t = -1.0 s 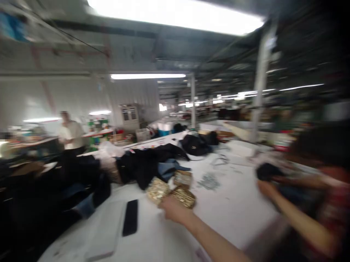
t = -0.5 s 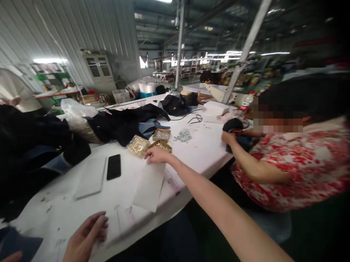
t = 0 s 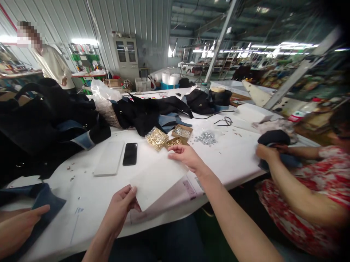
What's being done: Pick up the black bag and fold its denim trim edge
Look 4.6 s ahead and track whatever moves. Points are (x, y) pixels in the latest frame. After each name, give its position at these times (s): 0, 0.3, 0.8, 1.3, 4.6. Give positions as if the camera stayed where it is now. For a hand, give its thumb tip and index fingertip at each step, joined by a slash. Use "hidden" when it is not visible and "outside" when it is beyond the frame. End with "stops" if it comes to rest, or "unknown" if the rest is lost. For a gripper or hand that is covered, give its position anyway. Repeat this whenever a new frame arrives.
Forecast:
white rectangular sheet: (157, 180) (154, 183) (143, 189) (139, 192) (157, 152)
left hand: (137, 186)/(140, 194) (131, 188)/(134, 192) (115, 210)/(124, 205) (99, 225)/(113, 217) (146, 259)/(145, 194)
right hand: (168, 156)/(169, 150) (166, 160)/(166, 153) (168, 170)/(166, 170) (174, 183)/(169, 185) (152, 245)/(144, 227)

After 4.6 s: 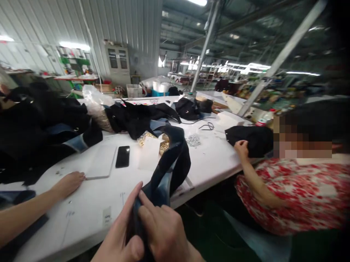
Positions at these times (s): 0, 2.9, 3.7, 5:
white rectangular sheet: (149, 154) (149, 154) (148, 156) (137, 176)
black bag with denim trim: (167, 173) (166, 189) (154, 177) (155, 185)
left hand: (142, 230)/(139, 187) (128, 184)/(122, 174) (139, 189)/(141, 180) (131, 182)/(133, 192)
right hand: (146, 221)/(139, 211) (169, 206)/(162, 195) (147, 141)/(149, 136) (150, 158)/(144, 169)

